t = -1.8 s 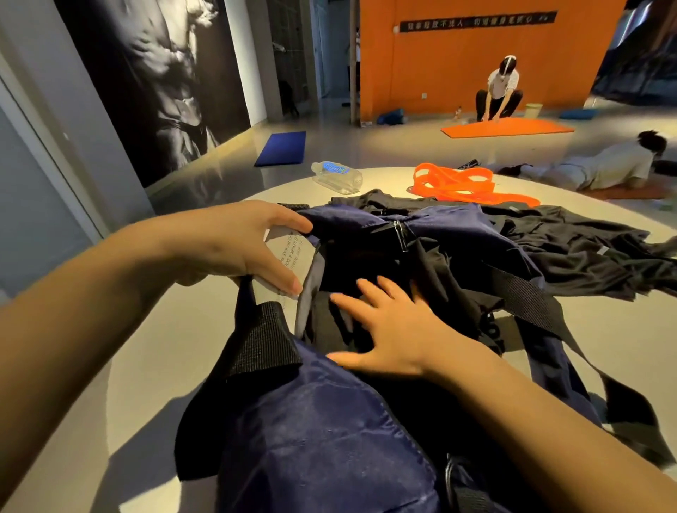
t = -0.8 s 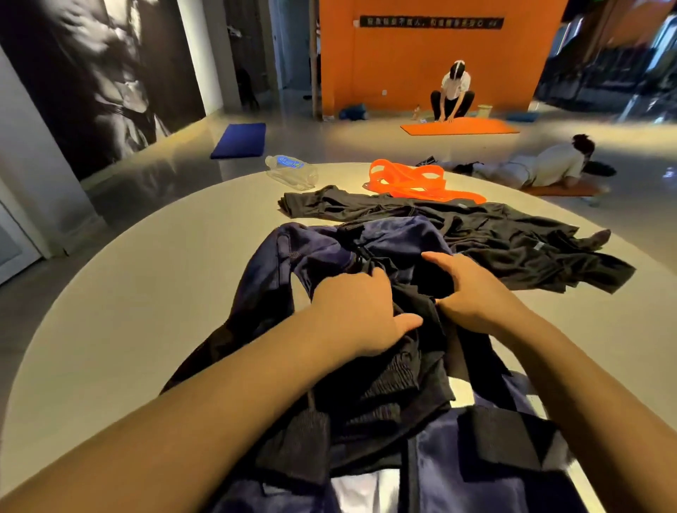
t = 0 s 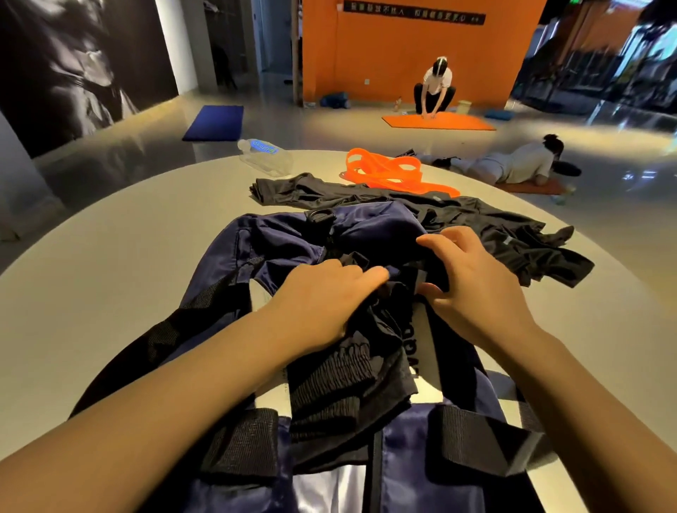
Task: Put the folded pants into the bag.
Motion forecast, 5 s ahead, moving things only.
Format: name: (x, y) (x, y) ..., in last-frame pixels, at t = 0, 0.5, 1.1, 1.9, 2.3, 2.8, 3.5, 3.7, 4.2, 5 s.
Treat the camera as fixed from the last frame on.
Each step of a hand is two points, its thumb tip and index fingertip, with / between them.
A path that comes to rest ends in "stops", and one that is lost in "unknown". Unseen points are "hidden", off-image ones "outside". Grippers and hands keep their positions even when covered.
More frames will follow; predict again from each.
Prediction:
navy duffel bag: (338, 376) (327, 378) (338, 384) (400, 367) (392, 377) (367, 373) (360, 370) (351, 379) (361, 395) (359, 399)
folded black pants: (349, 360) (339, 368) (336, 368) (363, 380) (373, 385) (369, 377) (368, 384) (381, 396) (379, 396) (389, 391)
left hand: (352, 296)/(392, 262) (289, 336)/(323, 318) (303, 340)/(330, 322) (416, 372)/(400, 316) (419, 388)/(407, 307) (417, 395)/(410, 280) (408, 389)/(394, 309) (434, 385)/(407, 310) (425, 374)/(418, 314) (395, 373)/(403, 324)
right hand: (416, 281)/(418, 231) (410, 309)/(409, 272) (411, 287)/(412, 271) (501, 214)/(475, 191) (486, 246)/(485, 240) (417, 281)/(410, 243) (440, 258)/(438, 256) (432, 295)/(436, 289) (451, 361)/(488, 287) (451, 367)/(503, 302)

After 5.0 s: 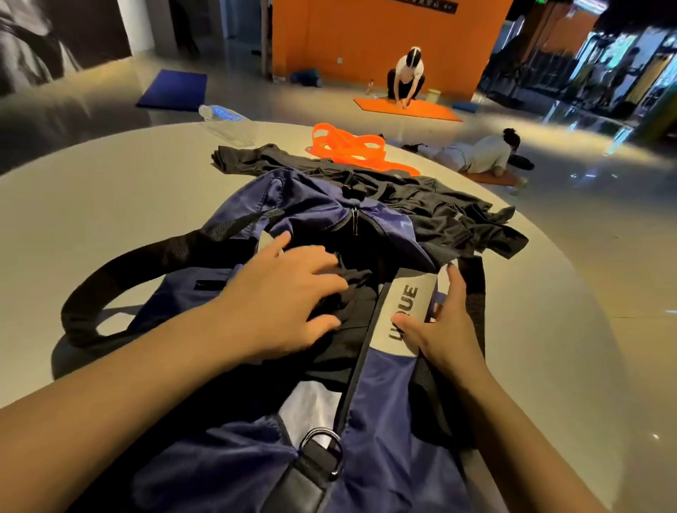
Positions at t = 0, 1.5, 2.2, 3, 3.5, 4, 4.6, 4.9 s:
navy duffel bag: (312, 349) (271, 316) (283, 315) (294, 323) (294, 319) (213, 300) (135, 223) (132, 220)
folded black pants: (333, 328) (271, 306) (277, 308) (280, 303) hidden hidden hidden hidden
left hand: (342, 318)/(352, 278) (116, 239)/(143, 139) (192, 269)/(190, 155) (213, 288)/(182, 203) (238, 407)/(236, 294) (139, 344)/(108, 260) (82, 221)/(58, 178) (82, 216)/(59, 175)
right hand: (394, 319)/(443, 263) (177, 370)/(148, 322) (228, 333)/(232, 290) (380, 287)/(402, 223) (306, 402)/(330, 328) (217, 355)/(237, 295) (125, 228)/(138, 187) (133, 212)/(141, 189)

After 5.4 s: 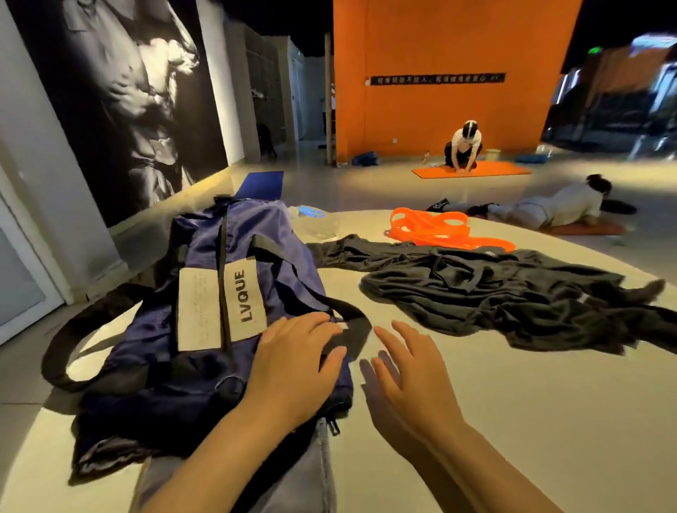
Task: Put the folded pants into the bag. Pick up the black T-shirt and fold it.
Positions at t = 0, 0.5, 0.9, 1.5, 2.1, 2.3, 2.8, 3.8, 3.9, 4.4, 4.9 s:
black T-shirt: (502, 299) (502, 299) (492, 309) (493, 339) (483, 410) (484, 447) (493, 444) outside outside outside outside
left hand: (346, 345)/(344, 328) (442, 352)/(429, 326) (452, 367)/(429, 332) (473, 388)/(466, 349) outside outside (609, 493)/(557, 416) outside/(514, 431) outside/(503, 430) outside/(525, 431) outside/(482, 429)
right hand: (369, 355)/(371, 334) (505, 332)/(518, 310) (504, 340)/(515, 316) (514, 486)/(504, 457) outside/(609, 453) outside/(618, 500) outside (659, 481)/(604, 414) outside/(626, 422) (617, 451)/(597, 396) outside/(660, 403)

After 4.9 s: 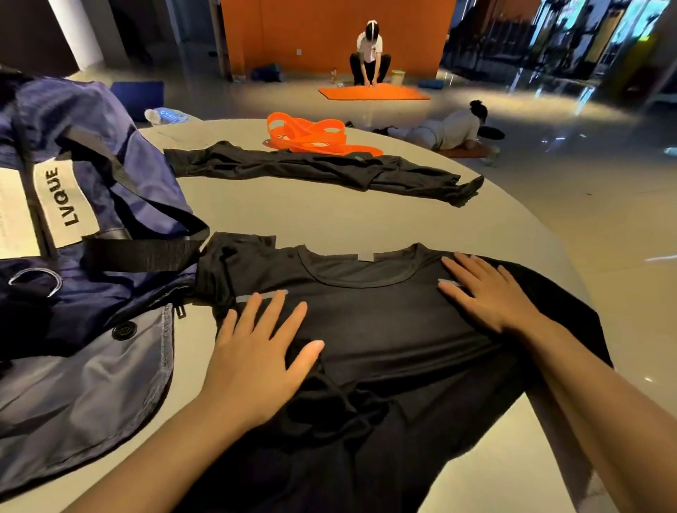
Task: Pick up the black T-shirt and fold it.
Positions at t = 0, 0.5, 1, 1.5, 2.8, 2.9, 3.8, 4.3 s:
black T-shirt: (381, 370) (382, 360) (379, 335) (352, 341) hidden hidden hidden (335, 316)
left hand: (315, 345)/(303, 289) (296, 246)/(288, 236) (292, 254)/(288, 236) (245, 247)/(261, 236) unknown
right hand: (442, 283)/(442, 256) (471, 250)/(467, 252) (440, 245)/(440, 235) (428, 235)/(425, 262) unknown

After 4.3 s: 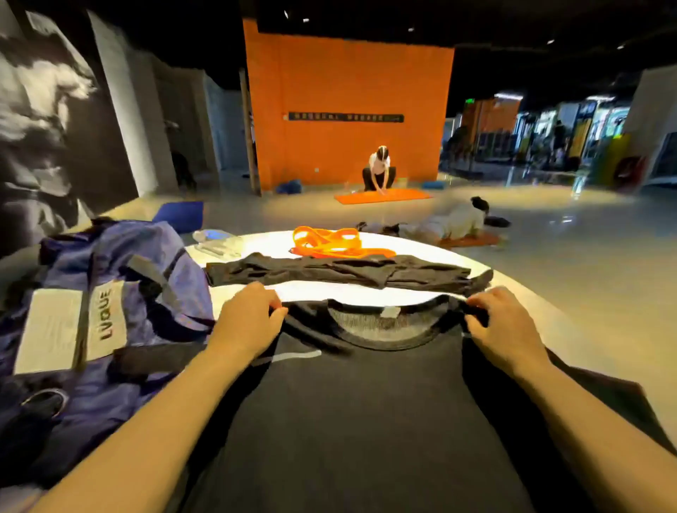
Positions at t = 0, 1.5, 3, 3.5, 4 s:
black T-shirt: (365, 423) (403, 444) (406, 442) (411, 453) (380, 491)
left hand: (285, 304)/(278, 307) (475, 379)/(452, 343) (469, 375)/(450, 342) (486, 369)/(478, 342) (293, 378)/(301, 349)
right hand: (467, 315)/(466, 306) (603, 365)/(626, 376) (574, 419)/(547, 398) (599, 427)/(576, 404) (330, 420)/(325, 377)

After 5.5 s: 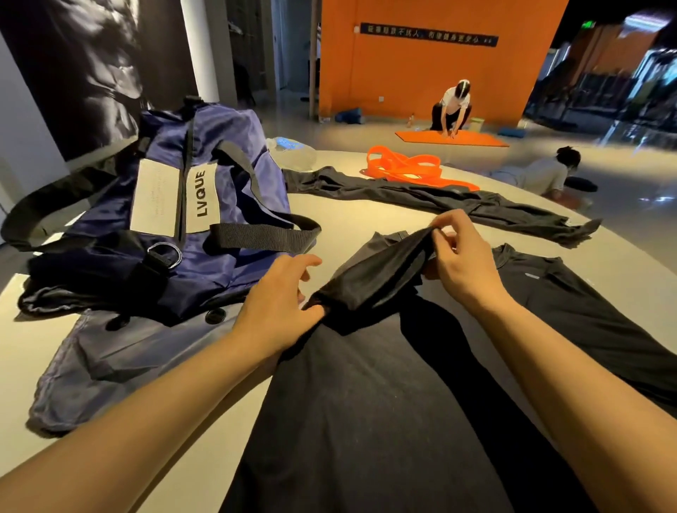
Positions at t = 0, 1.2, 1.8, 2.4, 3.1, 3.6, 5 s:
black T-shirt: (434, 376) (439, 377) (439, 360) (446, 360) (430, 376) (446, 333) (443, 376)
left hand: (322, 301)/(324, 263) (328, 309)/(325, 307) (360, 247)/(359, 234) (357, 227)/(355, 220) (358, 244)/(351, 239) (357, 232)/(346, 237) (348, 280)/(364, 267)
right hand: (432, 227)/(424, 228) (377, 305)/(373, 295) (370, 325)/(363, 324) (364, 317)/(376, 326) (462, 274)/(467, 257) (551, 265)/(565, 271) (566, 302)/(569, 267)

